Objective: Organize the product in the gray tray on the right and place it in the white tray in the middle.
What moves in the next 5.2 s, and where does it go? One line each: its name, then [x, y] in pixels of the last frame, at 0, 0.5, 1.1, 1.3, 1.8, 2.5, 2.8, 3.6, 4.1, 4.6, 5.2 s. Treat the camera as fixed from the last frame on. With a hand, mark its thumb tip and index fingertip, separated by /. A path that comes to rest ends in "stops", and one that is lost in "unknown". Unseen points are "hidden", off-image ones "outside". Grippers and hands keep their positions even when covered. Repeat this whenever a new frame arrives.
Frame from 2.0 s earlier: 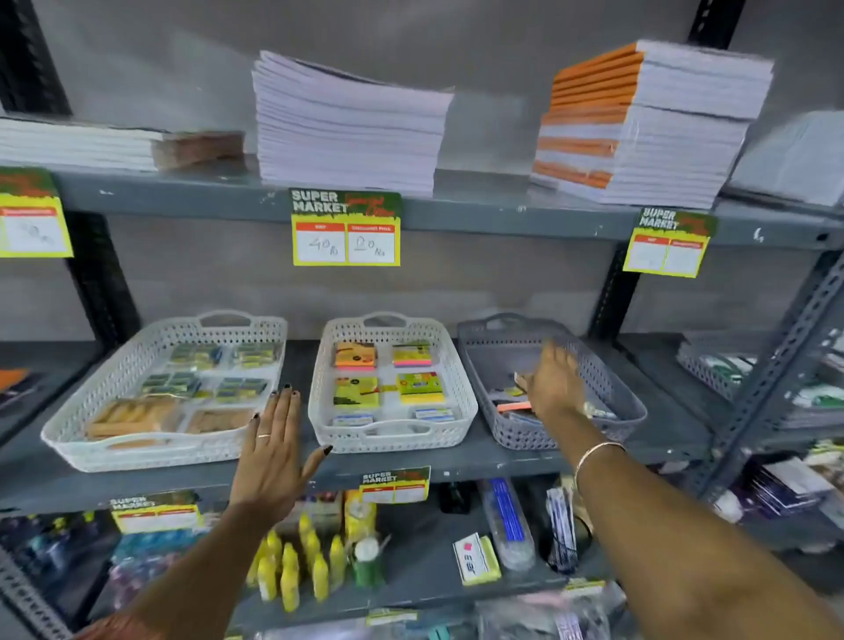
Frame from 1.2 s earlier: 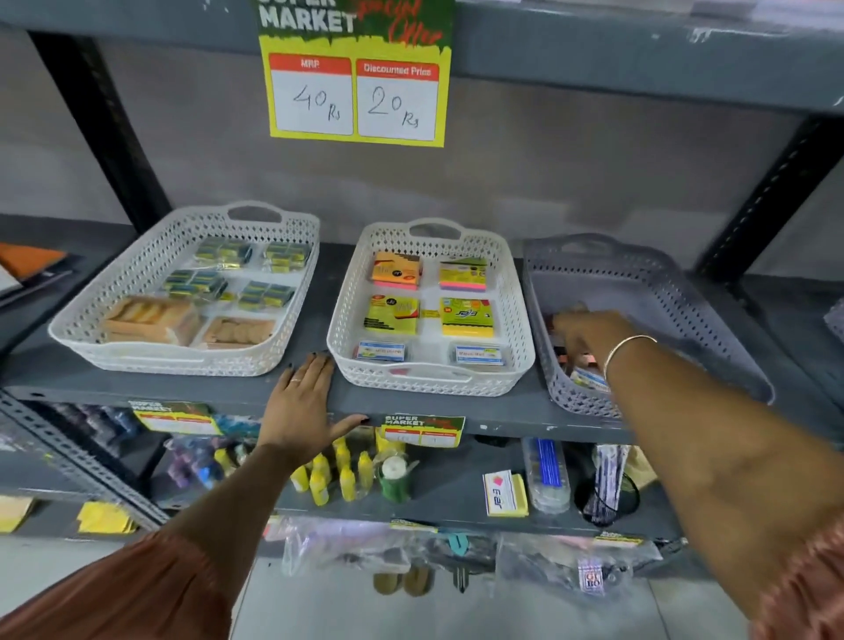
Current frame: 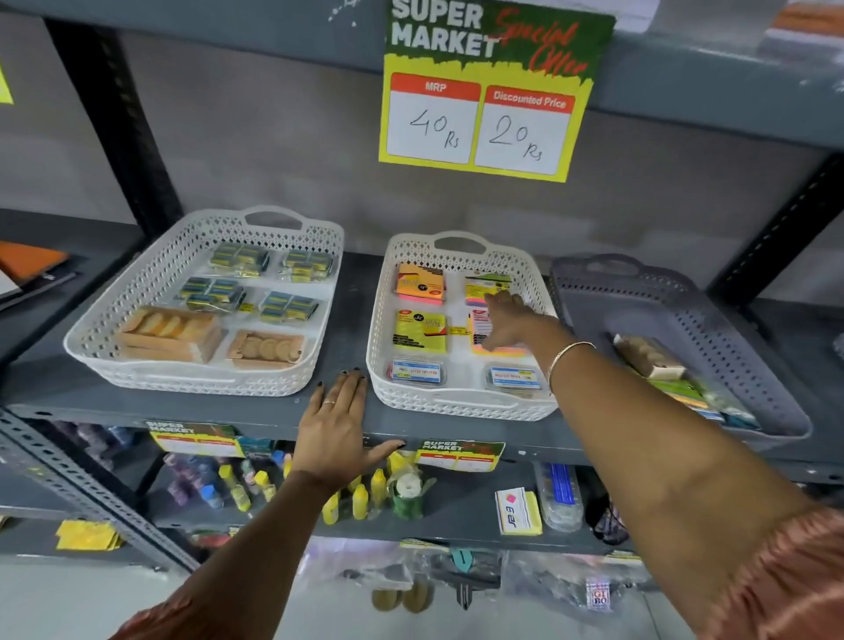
clear plastic box with blue label: [649, 409] [649, 409] [621, 363] [583, 306] [512, 363] [520, 367] stops
clear plastic box with blue label: hidden hidden hidden hidden [704, 417] hidden hidden hidden hidden hidden [456, 325]
right hand: [489, 347]/[490, 295] [622, 401]/[619, 378] [611, 362]/[615, 352] [563, 320]/[561, 303] [512, 376]/[493, 343] [674, 383]/[674, 366] [657, 403]/[675, 380] [636, 378]/[633, 350] [628, 368]/[628, 347] [639, 398]/[644, 364] [461, 334]/[467, 309]

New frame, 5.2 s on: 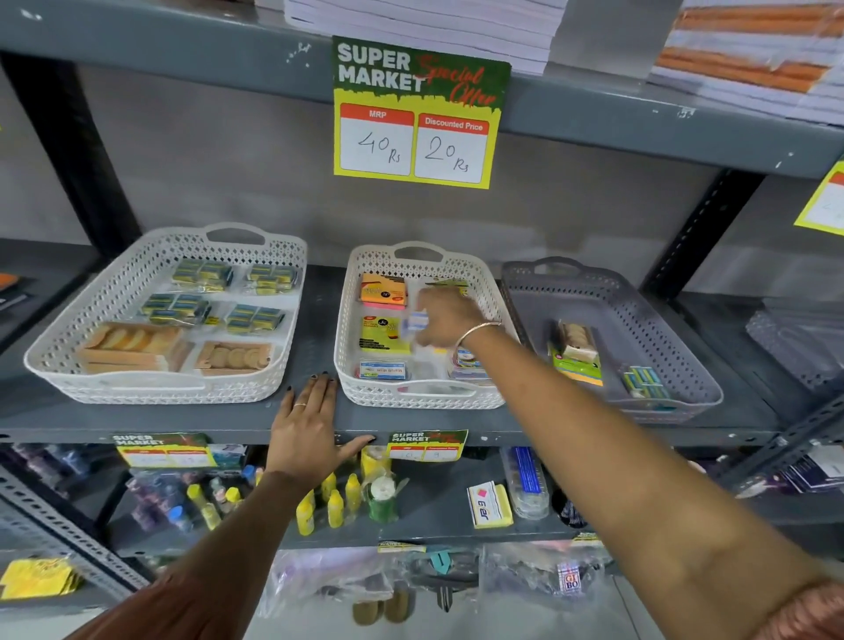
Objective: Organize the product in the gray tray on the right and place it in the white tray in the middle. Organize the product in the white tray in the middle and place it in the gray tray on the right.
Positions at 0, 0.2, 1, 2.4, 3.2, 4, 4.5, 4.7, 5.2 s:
clear plastic box with blue label: [415, 323] [371, 353] [387, 358] stops
small wooden box pack: [576, 342] [576, 342] [575, 337] [211, 326] [226, 347] stops
green sticky note pack: [578, 368] [578, 368] [578, 368] [578, 368] [578, 368] [579, 361] [573, 351] [531, 290] [382, 321]
left hand: [373, 424]/[323, 399] [372, 423]/[323, 398] [372, 425]/[323, 398] [204, 396]/[149, 358] [321, 372]/[277, 311] [426, 390]/[383, 354] [432, 391]/[389, 343] [395, 403]/[345, 352] [360, 417]/[318, 401]
right hand: [422, 332]/[426, 310] [372, 370]/[374, 337] [565, 349]/[607, 336] [201, 343]/[236, 340] [378, 295]/[382, 272] [556, 386]/[564, 350] [536, 345]/[560, 338] [493, 298]/[510, 281] [367, 338]/[376, 306]

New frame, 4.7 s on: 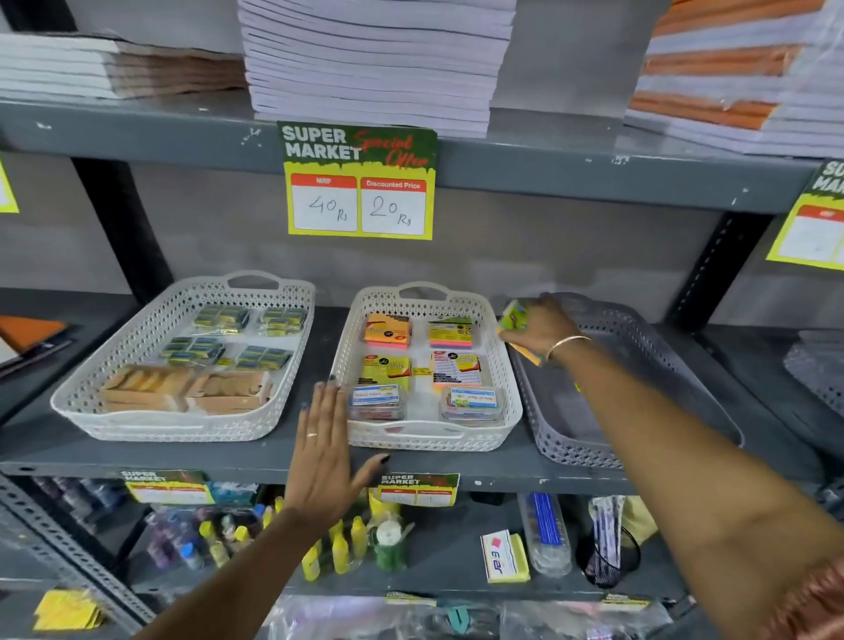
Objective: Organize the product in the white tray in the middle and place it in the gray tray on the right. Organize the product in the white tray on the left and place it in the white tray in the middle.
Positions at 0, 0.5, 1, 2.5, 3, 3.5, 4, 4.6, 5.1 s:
green sticky note pack: [520, 329] [379, 362] [375, 366] [388, 369] stops
clear pack of small green and blue boxes: [662, 422] [662, 422] [662, 422] [636, 410] [485, 276] [230, 298] [256, 351] stops
left hand: [381, 445]/[336, 392] [351, 457]/[316, 440] [349, 457]/[315, 435] [477, 440]/[449, 375] [392, 418]/[356, 365] [113, 414]/[71, 377] [138, 415]/[124, 384] [151, 402]/[170, 349] [166, 409]/[184, 356]
right hand: [486, 337]/[507, 319] [365, 377]/[377, 345] [364, 373]/[376, 340] [623, 417]/[648, 417] [462, 291]/[480, 279] [223, 326]/[252, 289] [261, 366]/[267, 334] [208, 407]/[220, 369] [200, 390]/[226, 369]

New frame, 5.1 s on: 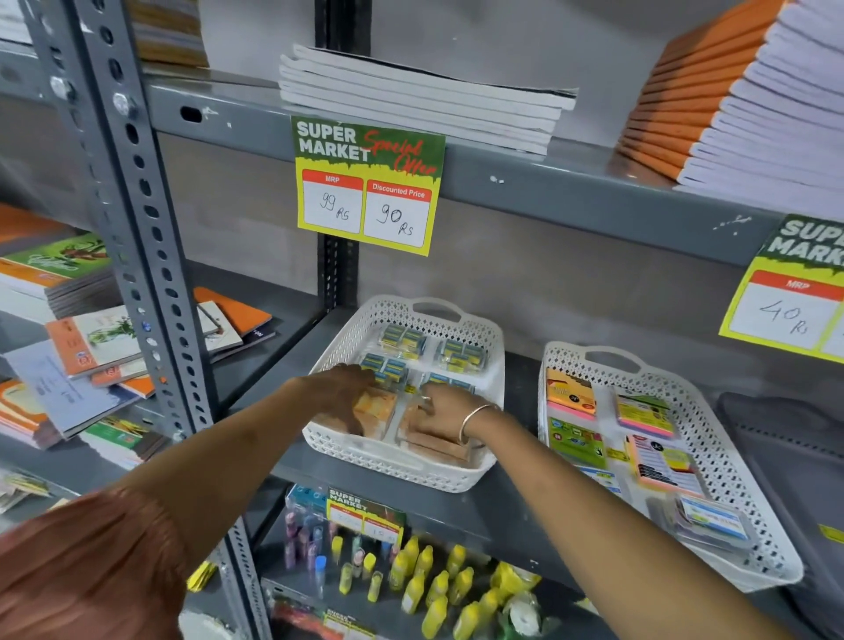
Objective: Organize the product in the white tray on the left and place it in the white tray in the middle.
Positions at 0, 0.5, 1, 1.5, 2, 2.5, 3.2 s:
left hand: [365, 430]/[381, 376] [380, 389]/[391, 355] [404, 386]/[408, 334] [606, 495]/[600, 446] [599, 503]/[601, 460] [611, 444]/[593, 402] [574, 467]/[571, 422]
right hand: [406, 422]/[422, 402] [449, 407]/[446, 385] [453, 394]/[460, 349] [682, 502]/[678, 469] [691, 537]/[680, 489] [664, 465]/[672, 432] [653, 492]/[638, 431]

